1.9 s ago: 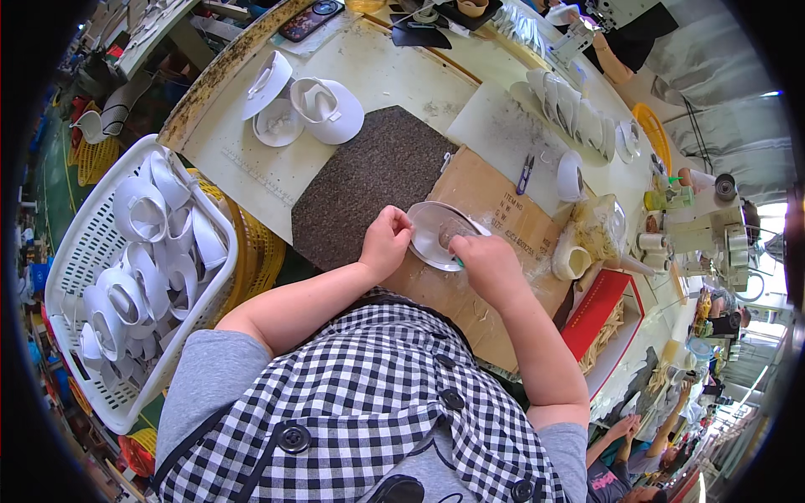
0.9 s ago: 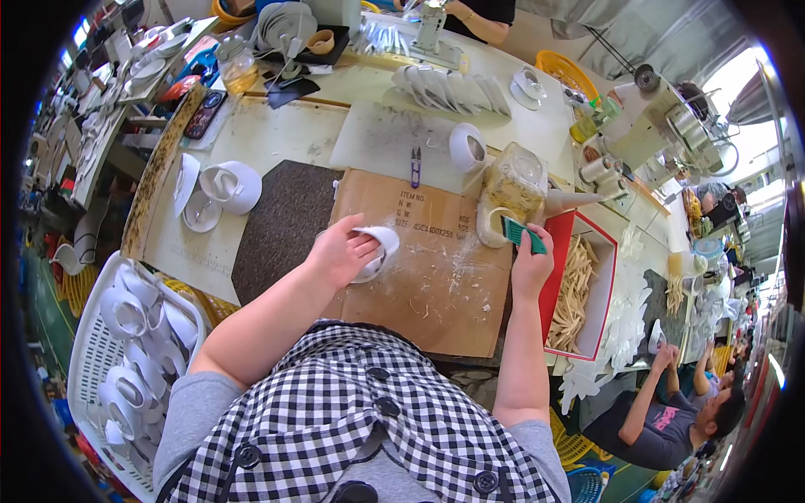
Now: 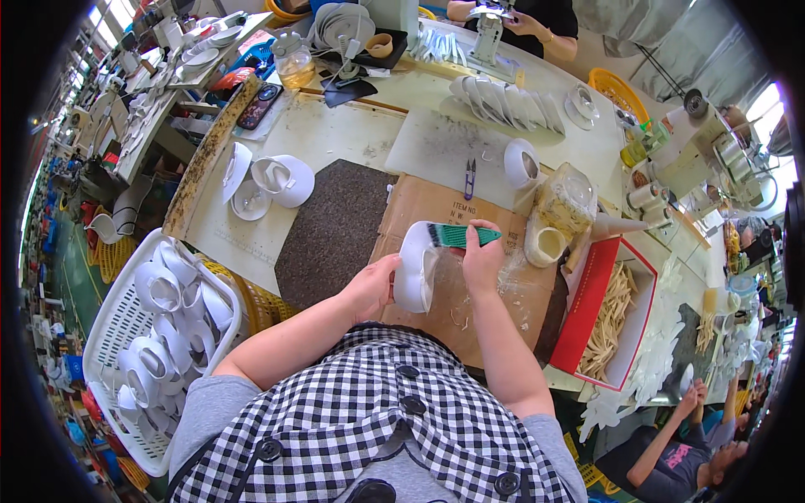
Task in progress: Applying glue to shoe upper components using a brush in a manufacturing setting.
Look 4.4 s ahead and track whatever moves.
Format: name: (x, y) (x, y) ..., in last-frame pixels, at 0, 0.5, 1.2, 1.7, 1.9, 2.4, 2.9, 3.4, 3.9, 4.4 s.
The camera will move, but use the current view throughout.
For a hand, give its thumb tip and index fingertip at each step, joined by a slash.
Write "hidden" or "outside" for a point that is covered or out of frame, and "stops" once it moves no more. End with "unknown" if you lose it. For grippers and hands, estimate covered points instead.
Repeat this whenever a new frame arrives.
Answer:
white shoe upper: (416, 267) (407, 244) (374, 264) (370, 272) (376, 269) (365, 264) (114, 305) (126, 346) (133, 341) (133, 341)
green glue brush: (460, 235) (429, 296) (433, 261) (381, 233) (406, 249) (455, 270) (430, 262) (417, 245) (388, 229) (385, 255)
left hand: (397, 259)/(414, 260) (371, 221)/(416, 233) (353, 268)/(366, 259) (356, 288)/(355, 274) (356, 283)/(354, 271) (347, 288)/(325, 263) (113, 308)/(113, 312) (116, 341)/(118, 347) (106, 311)/(106, 320) (272, 206)/(272, 194)
right hand: (468, 227)/(468, 221) (438, 314)/(425, 304) (444, 255)/(443, 248) (372, 240)/(368, 232) (398, 253)/(400, 247) (465, 261)/(463, 260) (440, 251)/(439, 251) (422, 232)/(428, 231) (393, 219)/(397, 217) (395, 238)/(397, 239)

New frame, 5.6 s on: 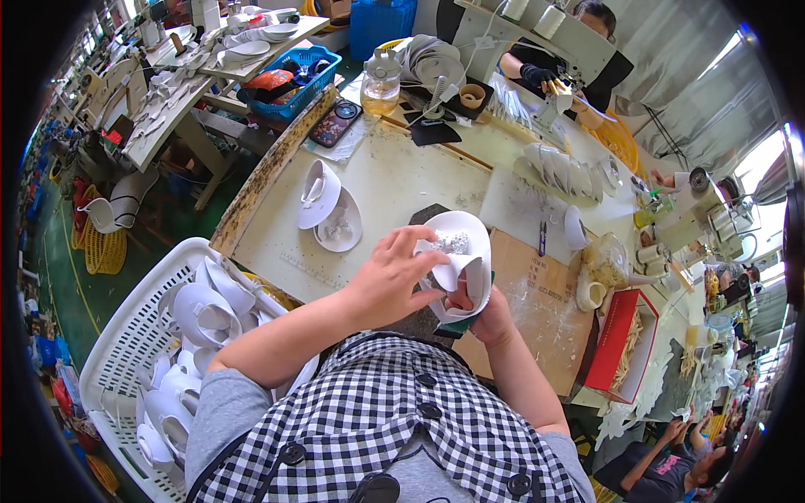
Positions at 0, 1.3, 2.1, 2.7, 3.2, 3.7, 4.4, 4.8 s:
white shoe upper: (455, 264) (480, 330) (492, 311) (478, 295) (487, 277) (486, 275) (497, 285) (512, 281)
green glue brush: (460, 323) hidden (508, 335) (607, 318) (606, 297) (555, 303) (510, 300) (504, 316)
left hand: (436, 294)/(447, 259) (466, 289)/(464, 279) (498, 289)/(502, 284) (476, 284)/(477, 278) (486, 267)/(487, 258) (485, 262)/(488, 255) (492, 280)/(497, 271) (520, 285)/(512, 273)
right hand: (473, 276)/(463, 281) (483, 308)/(510, 282) (495, 336)/(491, 315) (615, 316)/(612, 310) (610, 296)/(612, 291) (564, 298)/(563, 292) (514, 302)/(515, 293) (505, 321)/(506, 309)

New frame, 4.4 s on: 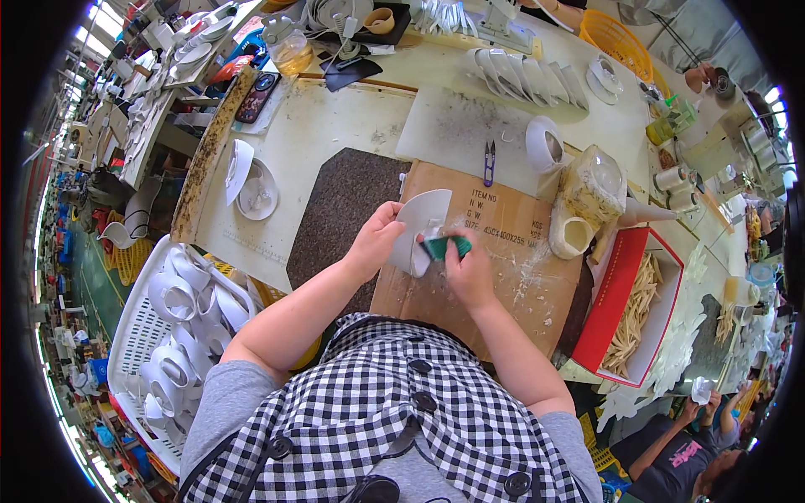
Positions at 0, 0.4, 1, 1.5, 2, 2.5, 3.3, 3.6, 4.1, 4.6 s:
white shoe upper: (419, 230) (433, 224) (432, 240) (418, 209) (418, 240) (425, 239) (419, 243) (421, 243) (442, 214) (430, 260)
green glue brush: (441, 248) (430, 269) (453, 248) (492, 262) (474, 234) (425, 266) (422, 262) (543, 266) (593, 250) (560, 262)
left hand: (404, 226)/(413, 213) (435, 230)/(430, 215) (411, 277)/(405, 270) (387, 256)/(386, 251) (393, 252)/(387, 248) (393, 254)/(385, 247) (391, 257)/(388, 249) (415, 253)/(418, 243) (399, 214)/(410, 208) (410, 263)/(424, 250)
right hand: (447, 250)/(449, 239) (433, 276)/(431, 261) (460, 241)/(460, 233) (499, 251)/(504, 241) (481, 228)/(490, 220) (430, 263)/(418, 259) (434, 256)/(426, 252) (553, 268)/(562, 263) (598, 250)/(604, 246) (572, 256)/(576, 249)

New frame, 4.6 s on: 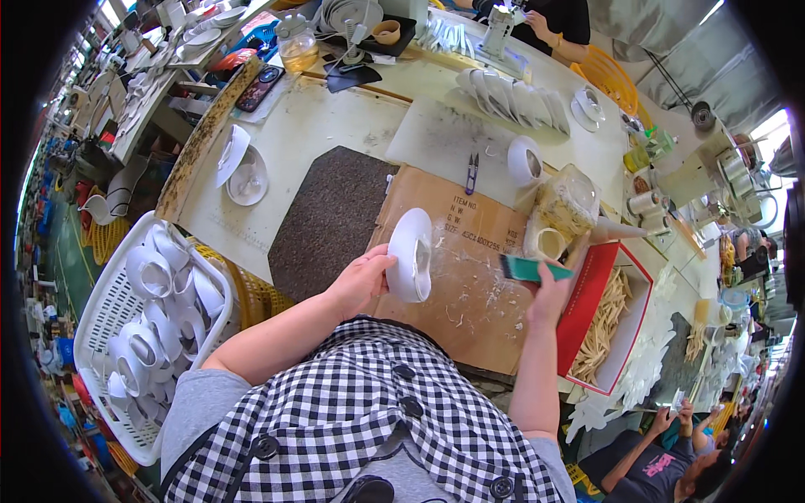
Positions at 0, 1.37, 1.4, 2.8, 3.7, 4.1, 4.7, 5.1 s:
white shoe upper: (410, 255) (376, 247) (376, 249) (390, 261) (389, 267) (389, 261) (362, 232) (359, 220)
green glue brush: (533, 269) (437, 252) (433, 254) (428, 271) (421, 274) (424, 281) (491, 200) (487, 160)
left hand: (391, 256)/(404, 246) (339, 240)/(366, 234) (338, 243)/(364, 236) (374, 266)/(387, 246) (376, 271)/(390, 245) (375, 259)/(387, 240) (344, 237)/(355, 222) (333, 222)/(352, 208)
right hand: (545, 263)/(548, 258) (443, 251)/(447, 242) (444, 251)/(448, 243) (433, 267)/(436, 255) (404, 291)/(404, 281) (403, 277)/(409, 265) (482, 202)/(480, 198) (478, 173)/(491, 174)

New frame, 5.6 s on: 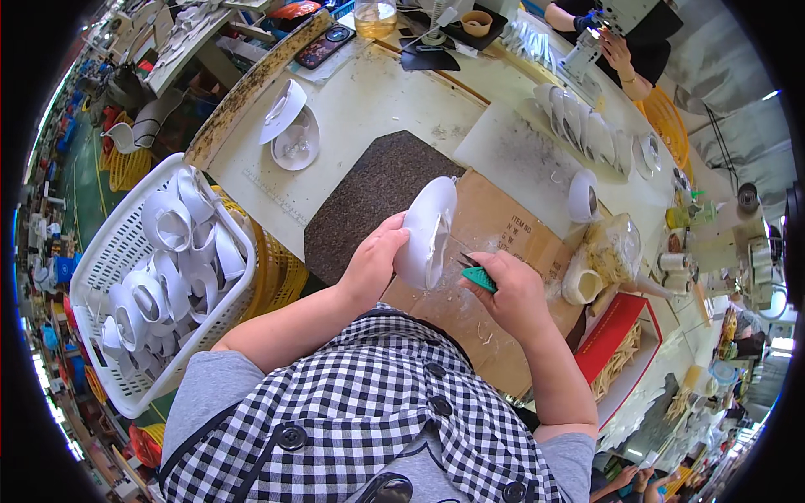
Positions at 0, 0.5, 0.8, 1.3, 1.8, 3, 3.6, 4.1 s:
white shoe upper: (426, 234) (424, 254) (423, 262) (438, 277) (429, 267) (435, 287) (437, 284) (432, 277)
green glue brush: (479, 278) (455, 311) (451, 313) (457, 318) (458, 321) (469, 327) (459, 331) (460, 334)
purple thread snips: (470, 262) (445, 290) (441, 290) (451, 292) (451, 298) (450, 305) (451, 308) (449, 317)
left hand: (404, 231)/(425, 217) (404, 259)/(422, 235) (403, 268)/(423, 241) (416, 273)/(437, 255) (408, 269)/(427, 246) (413, 284)/(434, 268) (417, 292)/(437, 266) (413, 281)/(431, 256)
right hand: (468, 285)/(474, 255) (456, 317)/(457, 267) (448, 321)/(449, 272) (452, 318)/(459, 281) (454, 325)/(462, 293) (456, 331)/(458, 310) (463, 337)/(462, 309) (454, 341)/(462, 313)

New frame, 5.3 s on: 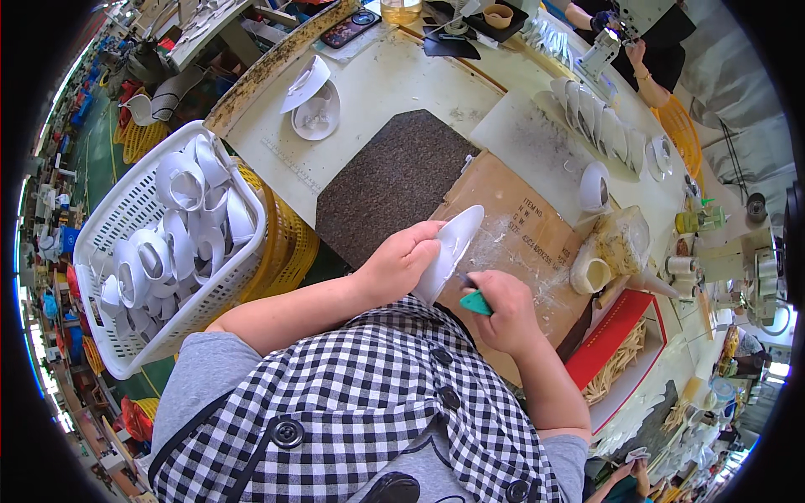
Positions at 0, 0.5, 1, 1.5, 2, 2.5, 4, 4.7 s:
white shoe upper: (448, 253) (426, 241) (434, 270) (443, 244) (439, 247) (432, 239) (450, 237) (446, 236)
green glue brush: (475, 303) (570, 195) (468, 261) (512, 336) (579, 340) (612, 290) (482, 263) (476, 306)
purple thread snips: (468, 282) (553, 211) stops
left hand: (434, 246)/(453, 230) (412, 228)/(429, 219) (431, 243)/(449, 238) (425, 248)/(440, 229) (413, 250)/(433, 248) (415, 247)/(424, 233) (444, 263)/(451, 247) (446, 256)/(453, 239)
right hand: (465, 305)/(469, 277) (564, 195)/(578, 186) (470, 261)/(461, 252) (519, 336)/(522, 323) (604, 325)/(586, 314) (609, 286)/(617, 281) (478, 261)/(483, 250) (479, 305)/(477, 285)

